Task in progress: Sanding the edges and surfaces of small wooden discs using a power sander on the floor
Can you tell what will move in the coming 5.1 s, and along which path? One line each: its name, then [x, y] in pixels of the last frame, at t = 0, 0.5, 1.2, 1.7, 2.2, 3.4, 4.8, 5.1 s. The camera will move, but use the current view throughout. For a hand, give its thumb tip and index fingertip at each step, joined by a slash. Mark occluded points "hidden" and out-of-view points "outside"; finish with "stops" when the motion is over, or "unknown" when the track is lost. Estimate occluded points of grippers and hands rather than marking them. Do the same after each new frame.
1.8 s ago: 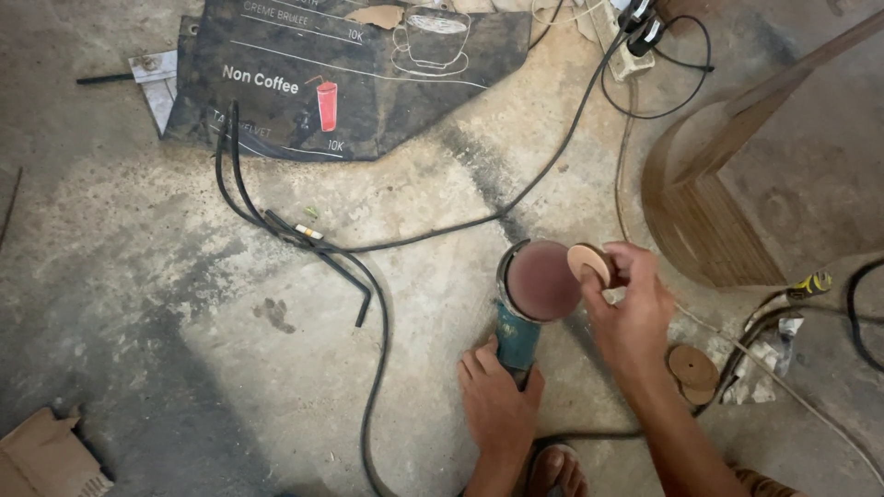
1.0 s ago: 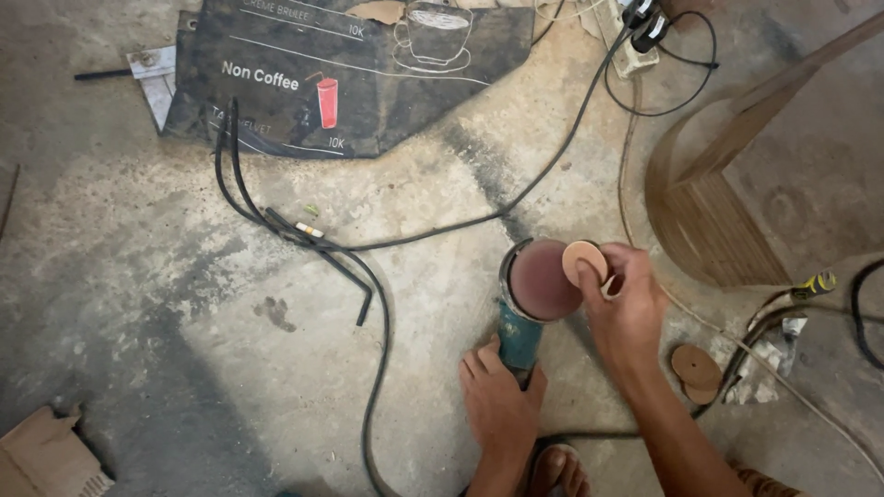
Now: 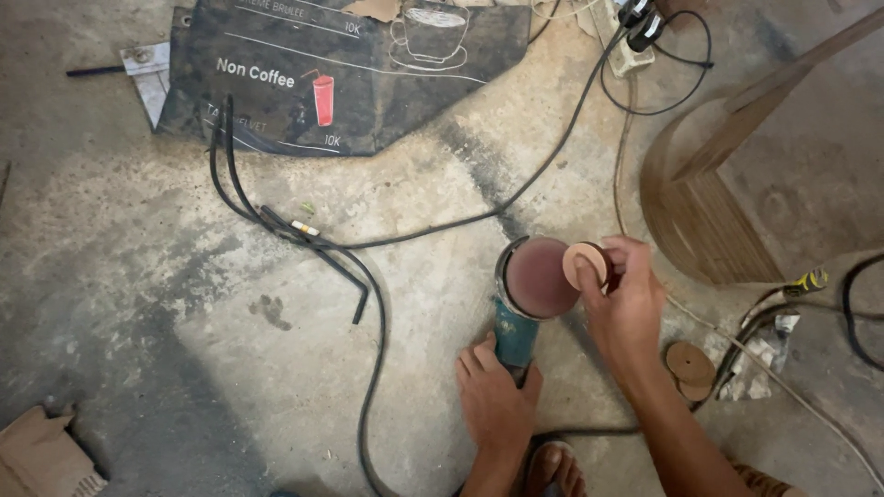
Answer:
small wooden disc: [584, 265] [621, 294] outside outside stops
small wooden disc: [687, 362] [687, 362] [687, 362] [687, 362] [606, 350] [537, 283] [535, 291] [557, 277]
teal power sander with round sanding pad: [528, 304] [531, 308] [497, 317] [500, 314] [512, 311] [516, 313] stops
left hand: [534, 370]/[493, 341] [536, 373]/[499, 347] [515, 384]/[477, 362] [518, 380]/[472, 355] [522, 379]/[483, 344] [529, 379]/[484, 351] stops
right hand: [581, 268]/[608, 241] [622, 292]/[633, 261] outside [753, 440]/[777, 419] [596, 368]/[614, 343] [534, 313]/[534, 301] [538, 316]/[533, 308] [554, 308]/[550, 298]

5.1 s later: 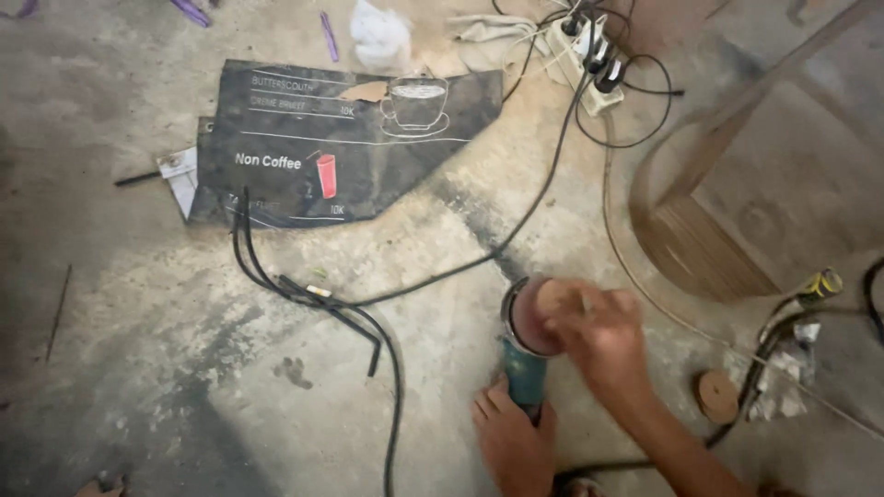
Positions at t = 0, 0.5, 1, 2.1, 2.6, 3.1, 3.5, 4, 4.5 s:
small wooden disc: [558, 300] [634, 301] [594, 363] [552, 298] [542, 312] [545, 310] [547, 305] [562, 307] [543, 292]
right hand: [556, 329]/[551, 321] [670, 317]/[649, 299] [586, 383]/[597, 360] [552, 323]/[551, 306] [545, 340]/[535, 324] [547, 339]/[539, 323] [549, 334]/[545, 318] [567, 333]/[562, 321] [550, 323]/[546, 285]

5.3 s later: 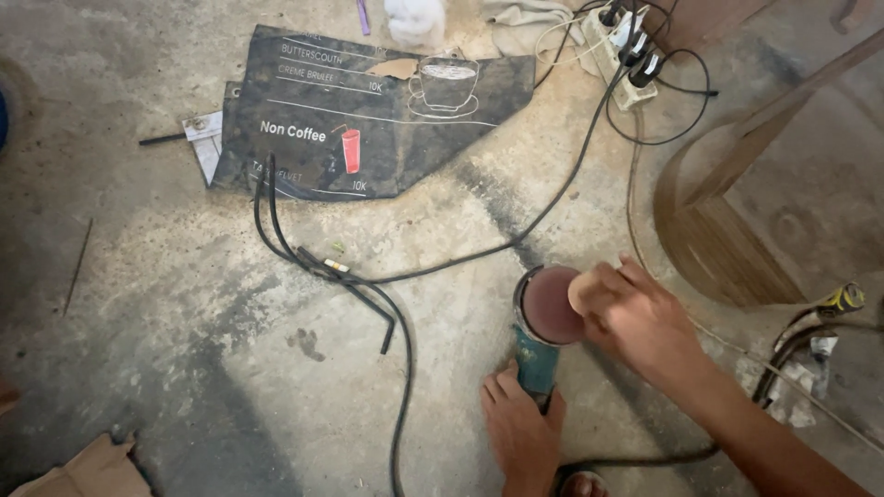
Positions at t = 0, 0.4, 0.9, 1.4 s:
small wooden disc: [586, 293] [557, 287] [577, 315] [583, 302]
right hand: [594, 316]/[590, 300] [561, 314]/[560, 283] [593, 340]/[584, 331] [586, 329]/[588, 294]

